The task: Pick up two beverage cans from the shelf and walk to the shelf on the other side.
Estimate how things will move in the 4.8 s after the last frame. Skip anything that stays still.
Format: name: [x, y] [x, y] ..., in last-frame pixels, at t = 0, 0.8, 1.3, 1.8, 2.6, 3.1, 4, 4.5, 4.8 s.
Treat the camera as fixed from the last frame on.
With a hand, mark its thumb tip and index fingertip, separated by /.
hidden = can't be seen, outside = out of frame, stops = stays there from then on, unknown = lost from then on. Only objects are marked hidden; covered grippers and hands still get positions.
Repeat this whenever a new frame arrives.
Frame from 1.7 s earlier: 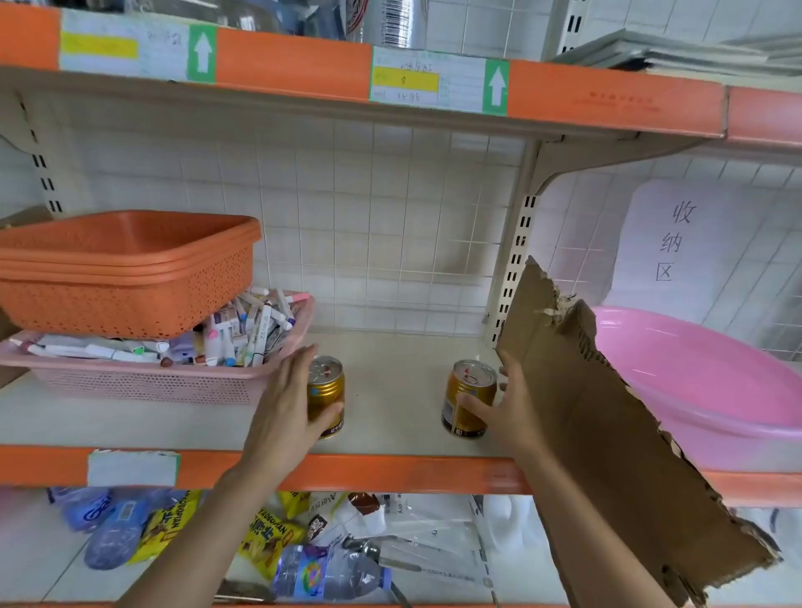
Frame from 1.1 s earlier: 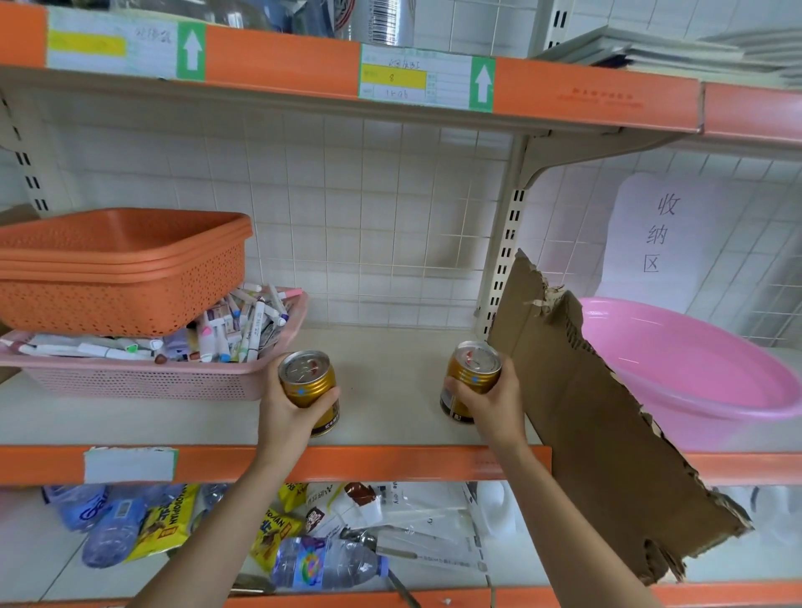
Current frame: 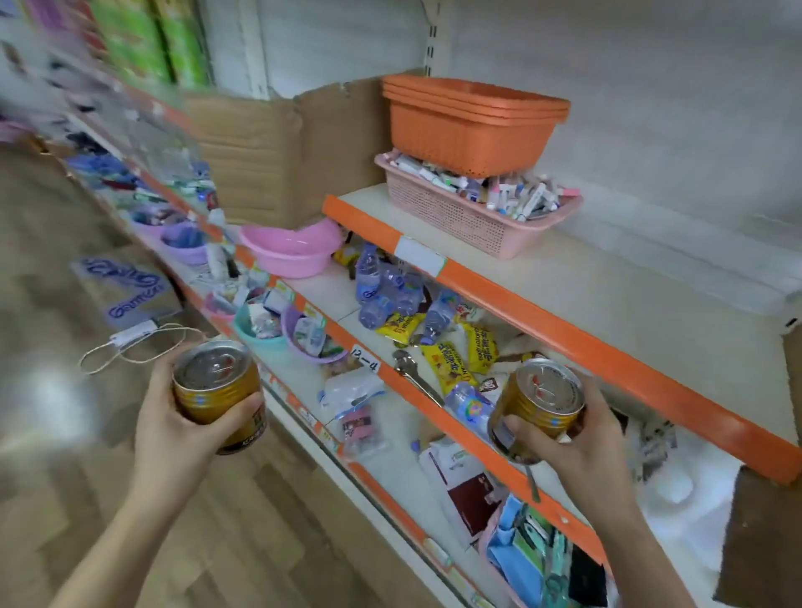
gold beverage can: [535, 410] outside hidden hidden hidden hidden hidden hidden hidden

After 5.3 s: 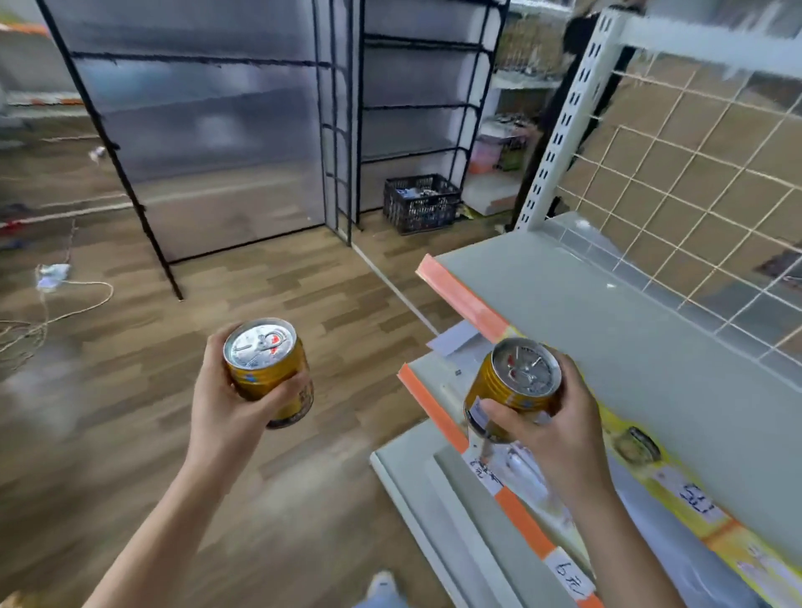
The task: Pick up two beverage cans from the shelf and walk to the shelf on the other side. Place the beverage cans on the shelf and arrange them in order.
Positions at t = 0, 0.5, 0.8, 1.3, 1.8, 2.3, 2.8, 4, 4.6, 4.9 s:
gold beverage can: [268, 371] [416, 202] [463, 199] [456, 208] [453, 206] [469, 219] hidden hidden hidden hidden
gold beverage can: [513, 389] [517, 271] [512, 261] [497, 238] [488, 229] [488, 229] hidden hidden hidden hidden
left hand: [319, 380]/[263, 325] [433, 228]/[420, 193] [476, 233]/[476, 199] [463, 240]/[474, 213] [462, 235]/[466, 199] [527, 313]/[548, 293] outside outside unknown
right hand: [484, 415]/[512, 358] [488, 269]/[517, 239] [486, 254]/[515, 229] [499, 200]/[523, 209] [490, 223]/[518, 216] [678, 447]/[729, 432] unknown

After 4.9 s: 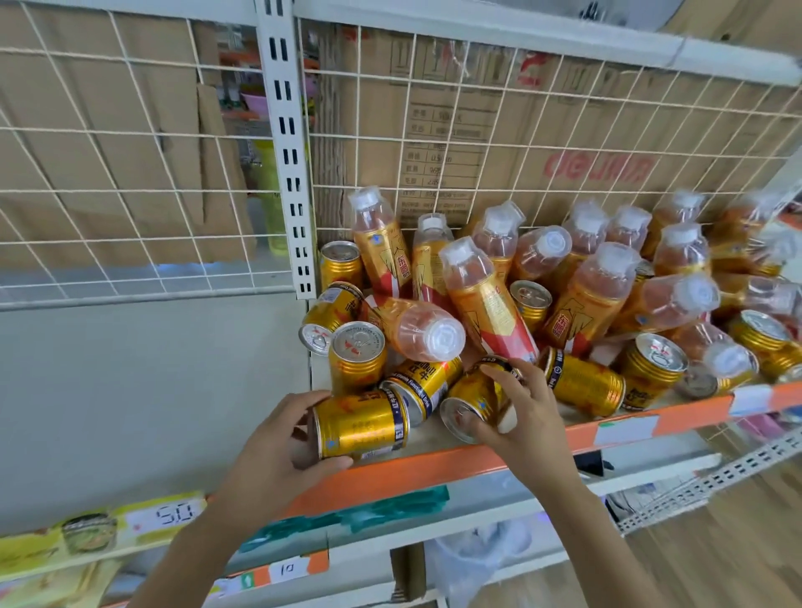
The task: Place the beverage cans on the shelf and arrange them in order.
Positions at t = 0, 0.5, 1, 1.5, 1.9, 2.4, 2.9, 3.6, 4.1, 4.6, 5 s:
gold beverage can: [358, 425] [369, 414] stops
orange drink bottle: [414, 327] [414, 327] [414, 327] [435, 325] [450, 326] [428, 283] [408, 274] [393, 266] stops
orange drink bottle: [486, 305] [486, 305] [486, 305] [492, 297] [495, 297] [524, 306] [524, 308] [514, 306] stops
orange drink bottle: [380, 243] [380, 243] [380, 243] [380, 243] [380, 243] [380, 243] [380, 243] [380, 243] [372, 211] [383, 208] [393, 211]
orange drink bottle: [432, 261] [432, 261] [432, 261] [432, 261] [432, 261] [432, 261] [432, 261] [432, 261] [439, 284] [438, 267] [445, 260]
left hand: [350, 466]/[338, 393] [380, 444]/[382, 370] [381, 415]/[386, 384] [443, 379]/[444, 295] [454, 359]/[444, 293] [433, 268]/[409, 239] [410, 249]/[387, 220] [347, 229]/[341, 210] [392, 216]/[359, 223] [401, 220]/[391, 206] [402, 235]/[396, 198]
right hand: [463, 412]/[480, 370] [500, 369]/[490, 373] [503, 361]/[491, 360] [479, 315]/[500, 270] [470, 322]/[498, 264] [492, 341]/[527, 274] [500, 349]/[545, 274] [477, 204]/[476, 168] [419, 229]/[420, 221] [418, 229]/[419, 212] [444, 255]/[430, 215]

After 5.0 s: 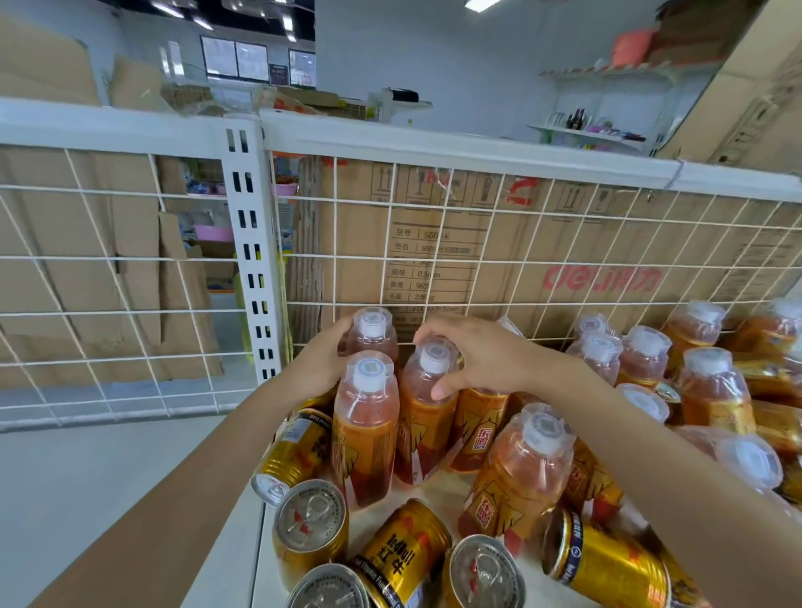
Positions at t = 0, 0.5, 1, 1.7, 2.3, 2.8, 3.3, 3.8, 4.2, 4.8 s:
gold beverage can: [292, 456] [292, 456] [298, 447] [278, 465] [221, 436] [247, 464] [233, 442] [293, 445] [300, 440] [300, 440]
gold beverage can: [605, 560] [605, 560] [605, 560] [605, 560] [605, 560] [605, 560] [605, 560] [605, 560] [605, 560] [574, 551]
left hand: [382, 361]/[379, 316] [303, 397]/[308, 379] [334, 448]/[305, 443] [313, 490]/[271, 428] [250, 450]/[222, 383] [241, 514]/[228, 365] [254, 465]/[238, 388] [313, 467]/[298, 410] [286, 456]/[271, 401] [437, 543]/[428, 480]
right hand: [428, 394]/[413, 342] [436, 390]/[431, 325] [489, 433]/[496, 386] [490, 433]/[504, 384] [399, 437]/[406, 379] [280, 461]/[314, 403] [325, 465]/[339, 428] [434, 522]/[432, 488] [420, 567]/[425, 513] [569, 562]/[562, 540]

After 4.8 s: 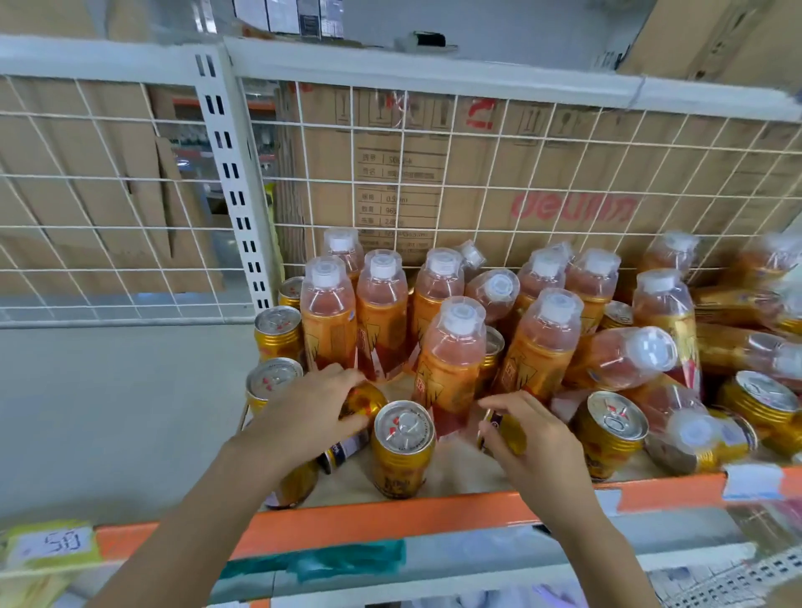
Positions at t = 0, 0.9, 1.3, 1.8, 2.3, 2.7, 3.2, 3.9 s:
gold beverage can: [351, 422] [361, 391] [364, 391] [361, 384] stops
left hand: [374, 404]/[375, 363] [375, 399]/[359, 361] [372, 392]/[360, 378] [440, 415]/[427, 369] [435, 410]/[422, 360] [433, 391]/[433, 343] [475, 247]/[474, 224] [479, 265]/[475, 246]
right hand: [479, 424]/[477, 408] [499, 450]/[500, 406] [506, 461]/[499, 397] [501, 455]/[518, 403] [463, 428]/[496, 385] [533, 381]/[540, 348] [592, 240]/[587, 213] [515, 243]/[502, 242]

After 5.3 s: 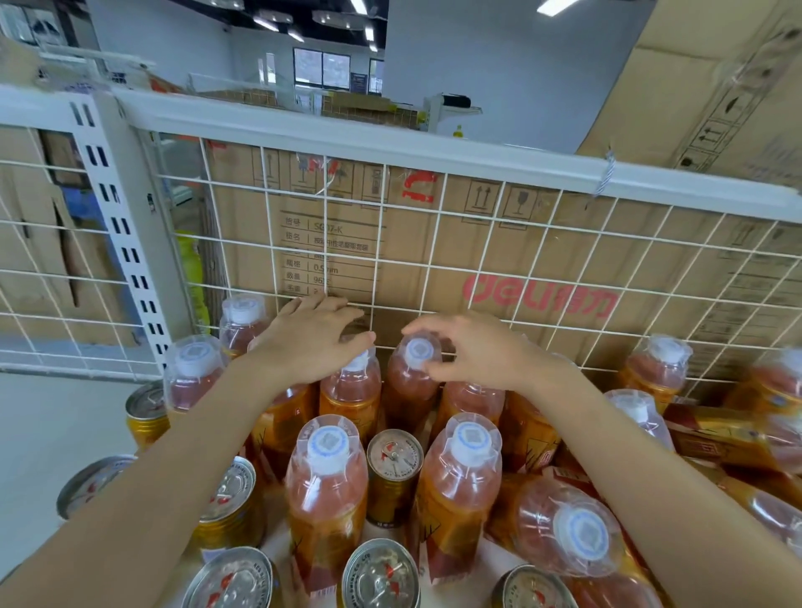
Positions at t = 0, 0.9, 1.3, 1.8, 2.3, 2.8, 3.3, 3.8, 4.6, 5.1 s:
orange drink bottle: [412, 380] [418, 352] stops
orange drink bottle: [554, 527] [554, 527] [554, 527] [541, 498] [521, 467] [520, 487] stops
orange drink bottle: [518, 352] [518, 352] [518, 352] [518, 352] [518, 352] [518, 352] [518, 352] [542, 370] [612, 380] [649, 372]
left hand: [374, 331]/[367, 305] [369, 328]/[379, 308] [494, 428]/[507, 395] [509, 469]/[517, 427] [507, 465]/[514, 404] [569, 433]/[551, 382] [621, 414]/[577, 360] [622, 410]/[579, 355] [592, 398]/[584, 349] [599, 409]/[579, 352]
right hand: [420, 365]/[399, 330] [450, 333]/[445, 305] [568, 467]/[539, 432] [555, 506]/[548, 438] [526, 436]/[531, 387] [625, 397]/[618, 362] [551, 355]/[532, 332] [520, 350]/[489, 341] [621, 361]/[601, 327] [624, 445]/[610, 391]

